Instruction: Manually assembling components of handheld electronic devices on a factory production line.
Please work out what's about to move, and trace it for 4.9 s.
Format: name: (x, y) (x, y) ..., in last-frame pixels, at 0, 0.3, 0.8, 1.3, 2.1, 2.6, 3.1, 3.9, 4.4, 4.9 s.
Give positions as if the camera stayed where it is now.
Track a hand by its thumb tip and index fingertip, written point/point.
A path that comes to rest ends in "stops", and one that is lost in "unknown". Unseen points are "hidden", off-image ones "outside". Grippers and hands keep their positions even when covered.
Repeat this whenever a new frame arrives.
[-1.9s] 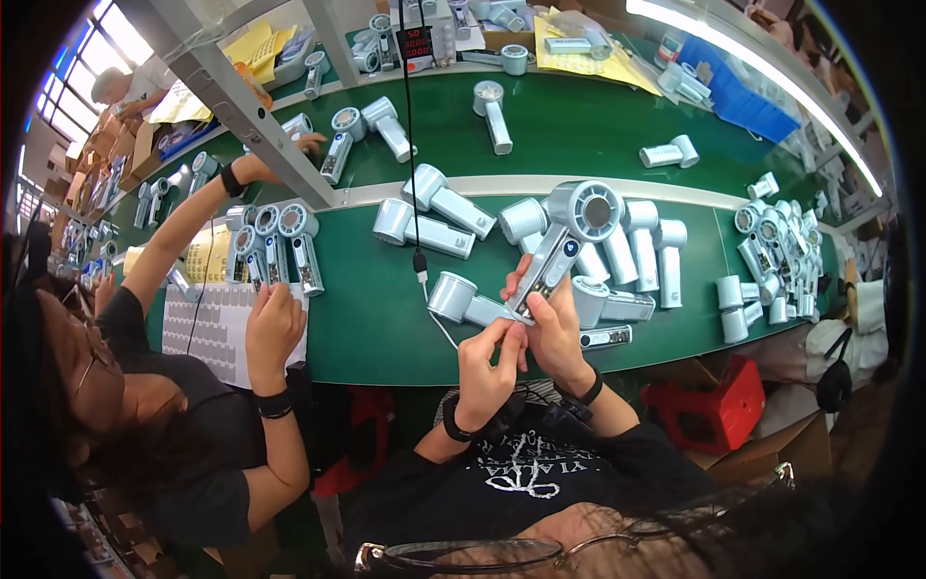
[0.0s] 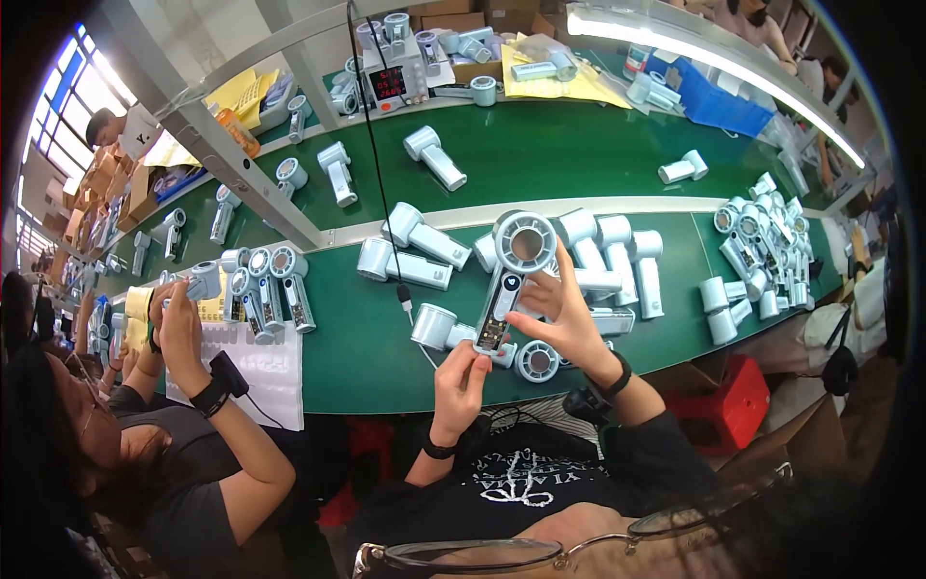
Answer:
light blue handheld fan: (511, 278) (509, 277) (527, 309) (524, 316) (544, 340) (734, 342) (610, 151) (626, 151) stops
light blue handheld fan: (433, 156) (433, 156) (433, 156) (433, 156) (433, 156) (433, 156) (433, 156) (446, 134) (393, 230) (488, 233)
light blue handheld fan: (337, 171) (337, 171) (337, 171) (337, 171) (337, 171) (337, 171) (337, 171) (448, 138) (420, 223) (448, 296)
white charging cable: (424, 349) (425, 357) (418, 353) (413, 323) (407, 351) (400, 326) (406, 321) (400, 323) (396, 331) (406, 336)
left hand: (481, 356)/(488, 365) (486, 356)/(485, 358) (474, 369)/(477, 376) (467, 352)/(452, 352) (457, 367)/(466, 387) (427, 343)/(428, 361) (416, 345)/(419, 361) (406, 355)/(410, 366) (396, 354)/(405, 369) (437, 354)/(450, 369)
right hand: (511, 322)/(544, 238) (505, 319)/(543, 237) (542, 324)/(535, 240) (538, 337)/(555, 273) (554, 372)/(585, 283) (777, 334)/(769, 237) (616, 139)/(629, 142) (478, 163)/(494, 135) (480, 247)/(471, 200) (512, 255)/(507, 222)

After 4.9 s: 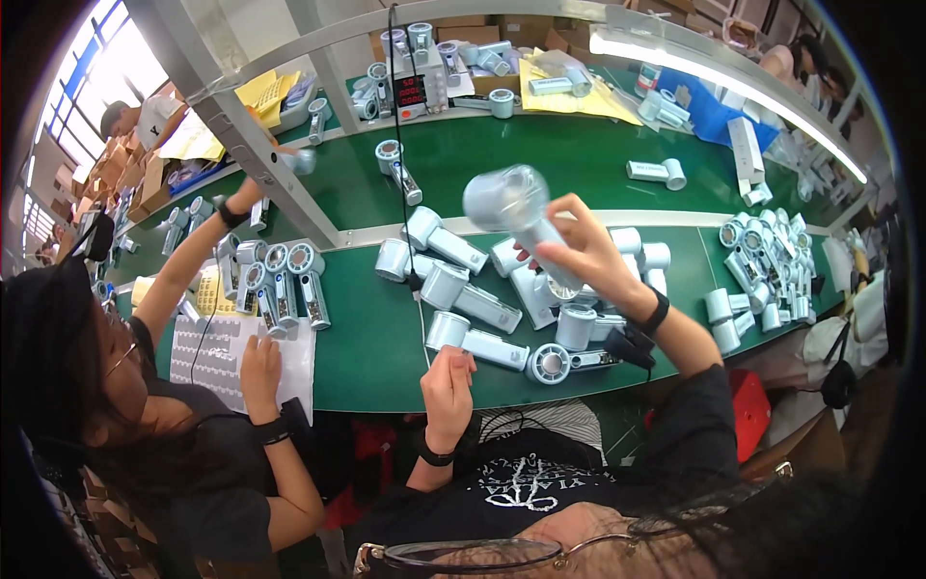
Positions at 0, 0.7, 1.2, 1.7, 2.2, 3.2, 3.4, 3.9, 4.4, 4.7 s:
light blue handheld fan: (527, 224) (568, 267) (570, 271) (595, 310) (585, 340) (764, 345) (736, 296) (593, 165) (628, 148) (628, 148)
light blue handheld fan: (396, 169) (396, 169) (396, 169) (396, 169) (396, 169) (396, 169) (396, 169) (396, 169) (553, 147) (579, 210)
white charging cable: (424, 333) (455, 372) (449, 375) (446, 370) (435, 362) (412, 332) (413, 332) (414, 330) (426, 330) (426, 354)
left hand: (454, 352)/(465, 368) (546, 364)/(550, 377) (529, 357)/(538, 372) (523, 379)/(529, 394) (504, 381)/(508, 403) (441, 355)/(439, 371) (442, 353)/(440, 370) (442, 361)/(449, 376) (445, 366)/(454, 379) (488, 371)/(495, 380)
right hand: (533, 257)/(529, 226) (564, 300)/(536, 266) (533, 316)/(536, 270) (627, 336)/(581, 235) (596, 378)/(623, 282) (771, 328)/(770, 255) (731, 276)/(718, 206) (579, 159)/(598, 142) (563, 182)/(562, 143) (569, 266)/(561, 224)

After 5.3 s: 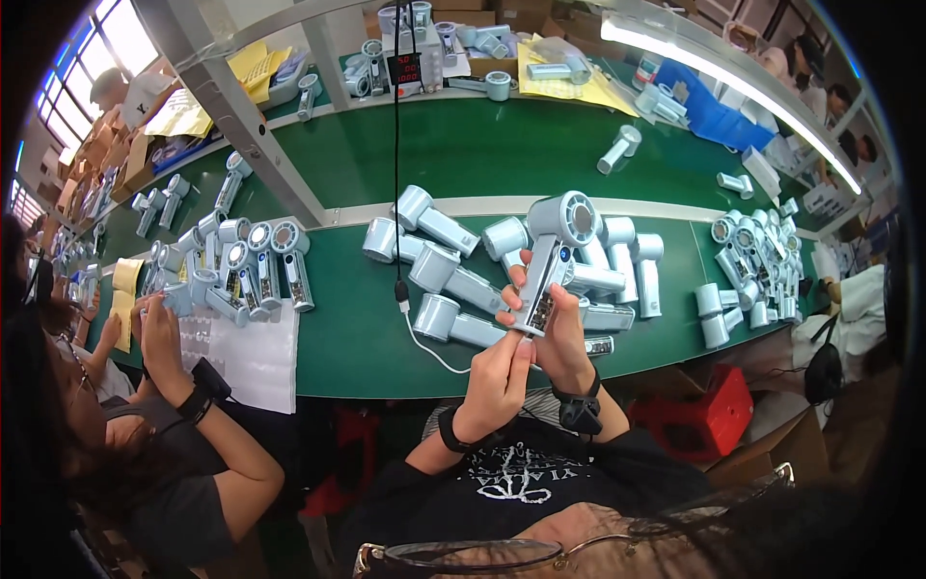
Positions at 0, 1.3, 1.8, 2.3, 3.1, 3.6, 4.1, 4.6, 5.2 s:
light blue handheld fan: (553, 256) (583, 293) (581, 300) (625, 290) (723, 255) (590, 142) (682, 155) stops
light blue handheld fan: (590, 276) (590, 276) (590, 276) (590, 276) (590, 276) (590, 276) (584, 266) (618, 231) (579, 243)
white charging cable: (430, 352) (422, 338) (418, 333) (410, 322) (402, 314) (406, 308) (382, 309) (425, 337) (443, 344)
left hand: (526, 346)/(529, 349) (485, 371)/(490, 383) (480, 356)/(478, 375) (424, 351)/(431, 382) (429, 331)/(423, 347) (395, 337)/(396, 343) (388, 337)/(391, 346) (503, 349)/(505, 352) (541, 337)/(547, 344)
right hand: (551, 287)/(523, 252) (593, 347)/(611, 249) (564, 358)/(596, 282) (650, 321)/(678, 252) (722, 244)/(668, 207) (602, 122)/(608, 129) (590, 280)/(586, 249) (596, 259)/(575, 229) (562, 276)/(540, 239)

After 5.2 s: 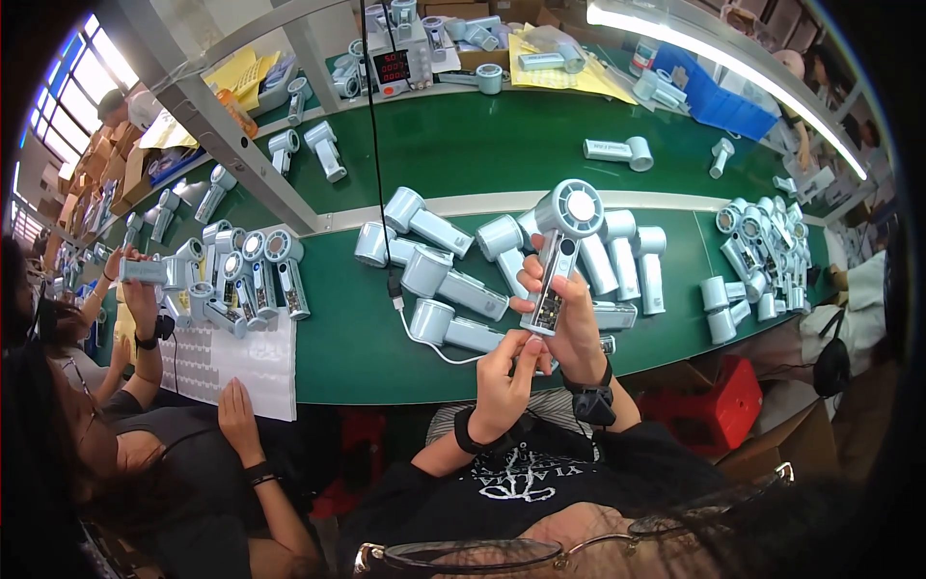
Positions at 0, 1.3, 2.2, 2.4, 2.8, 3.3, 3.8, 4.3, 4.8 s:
light blue handheld fan: (561, 252) (559, 279) (555, 332) (556, 327) (553, 324) (448, 270) (452, 268) (435, 280) (478, 301)
light blue handheld fan: (324, 149) (324, 149) (324, 149) (324, 149) (324, 149) (324, 149) (460, 114) (493, 270) (477, 264)
white charging cable: (435, 350) (415, 343) (408, 339) (408, 340) (407, 336) (404, 298) (398, 298) hidden hidden
left hand: (536, 341)/(542, 348) (503, 361)/(510, 363) (466, 367)/(471, 380) (467, 359)/(467, 380) (465, 354)/(458, 374) (400, 328)/(412, 327) (403, 329)/(415, 335) (386, 351)/(401, 353) (406, 349)/(412, 364)
right hand: (555, 278)/(533, 238) (596, 281)/(534, 247) (558, 359)/(582, 285) (556, 359)/(584, 278) (554, 358)/(586, 276) (453, 162)/(434, 152) (487, 157)/(473, 144) (547, 293)/(518, 292) (527, 310)/(511, 252)

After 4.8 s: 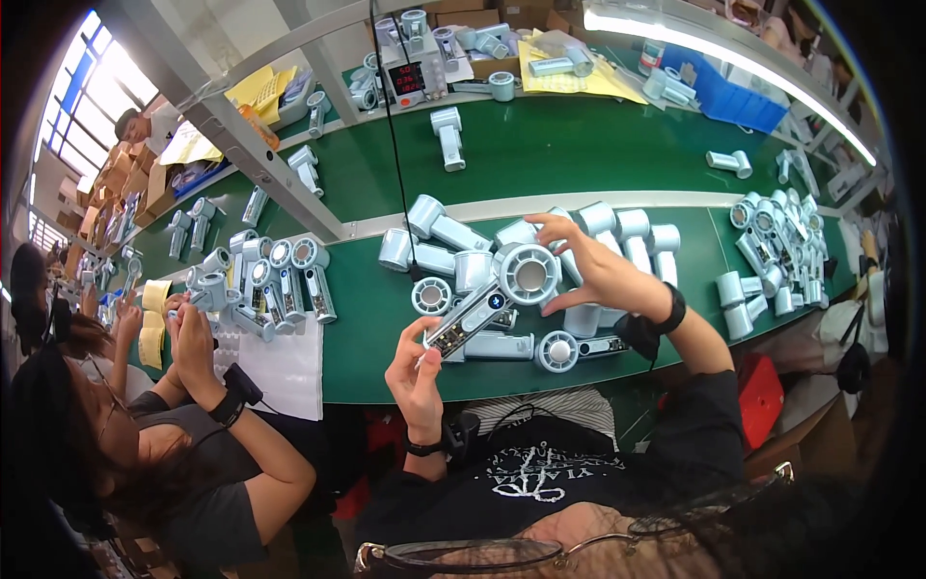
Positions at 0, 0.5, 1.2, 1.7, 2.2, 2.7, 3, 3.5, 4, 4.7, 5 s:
light blue handheld fan: (496, 300) (540, 303) (520, 295) (516, 301) (509, 294) (521, 315) (546, 326) (738, 306) (607, 168) (590, 153) (590, 153)
light blue handheld fan: (449, 136) (449, 136) (499, 124) (539, 126) (704, 267) (704, 301) stops
light blue handheld fan: (305, 169) (305, 169) (305, 169) (305, 169) (305, 169) (305, 169) (305, 169) (305, 169) (305, 169) (453, 141) (458, 134)
white charging cable: hidden hidden hidden hidden hidden hidden hidden hidden (377, 336) (357, 318) (370, 343)
left hand: (430, 348)/(435, 363) (464, 338)/(472, 338) (463, 348)/(471, 360) (460, 349)/(469, 358) (450, 347)/(465, 352) (454, 358)/(460, 376) (474, 361)/(471, 376) (442, 337)/(444, 346) (324, 338)/(329, 341) (326, 385)/(339, 368) (324, 427)/(335, 392)
right hand: (545, 309)/(528, 253) (553, 318)/(565, 247) (509, 168)/(499, 152) (548, 144)/(541, 140) (685, 322)/(687, 304) (627, 316)/(670, 244) (553, 349)/(559, 285) (742, 303)/(823, 260) (628, 149)/(638, 129) (460, 157)/(483, 143) (492, 146)/(487, 120)

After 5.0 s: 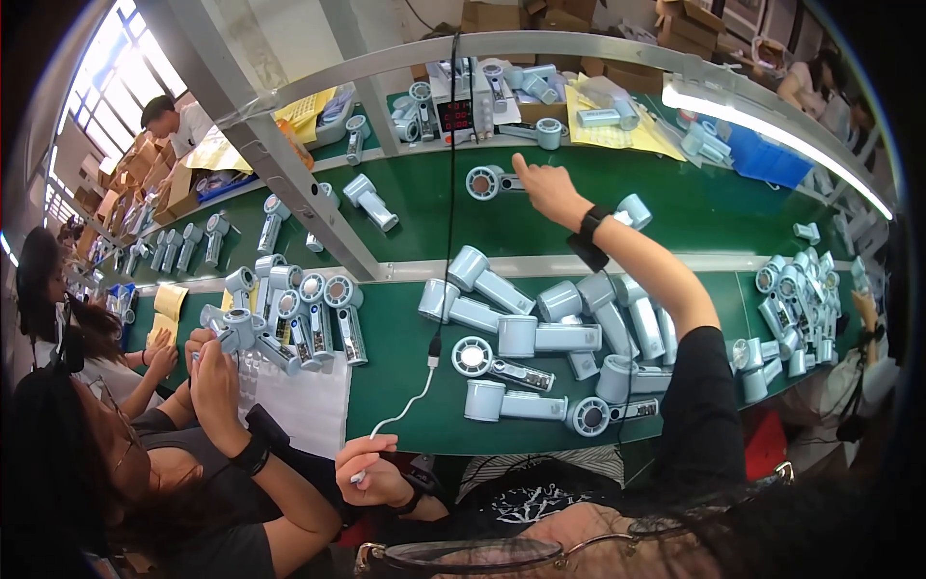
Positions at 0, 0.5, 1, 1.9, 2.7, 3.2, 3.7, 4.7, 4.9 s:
light blue handheld fan: (499, 182) (613, 315) (609, 348) (615, 343) (604, 400) (609, 408) (776, 375) (650, 219) (650, 219)
light blue handheld fan: (370, 201) (370, 201) (370, 201) (370, 201) (370, 201) (370, 201) (370, 201) (516, 197) (554, 204)
white charging cable: (411, 402) (470, 409) (476, 419) (471, 405) (461, 399) (464, 394) (435, 386) (453, 378) (462, 368)
left hand: (361, 485)/(371, 447) (564, 428)/(562, 429) (576, 416)/(576, 413) (560, 416)/(561, 417) (528, 447)/(529, 451) (515, 422)/(511, 432) (396, 409)/(401, 414) (464, 410)/(467, 413) (496, 407)/(502, 407)
right hand: (531, 197)/(528, 171) (607, 340)/(585, 320) (605, 358)/(581, 344) (572, 382)/(581, 350) (637, 422)/(652, 329) (621, 419)/(653, 364) (813, 400)/(817, 307) (530, 212)/(529, 181) (574, 214)/(570, 182)

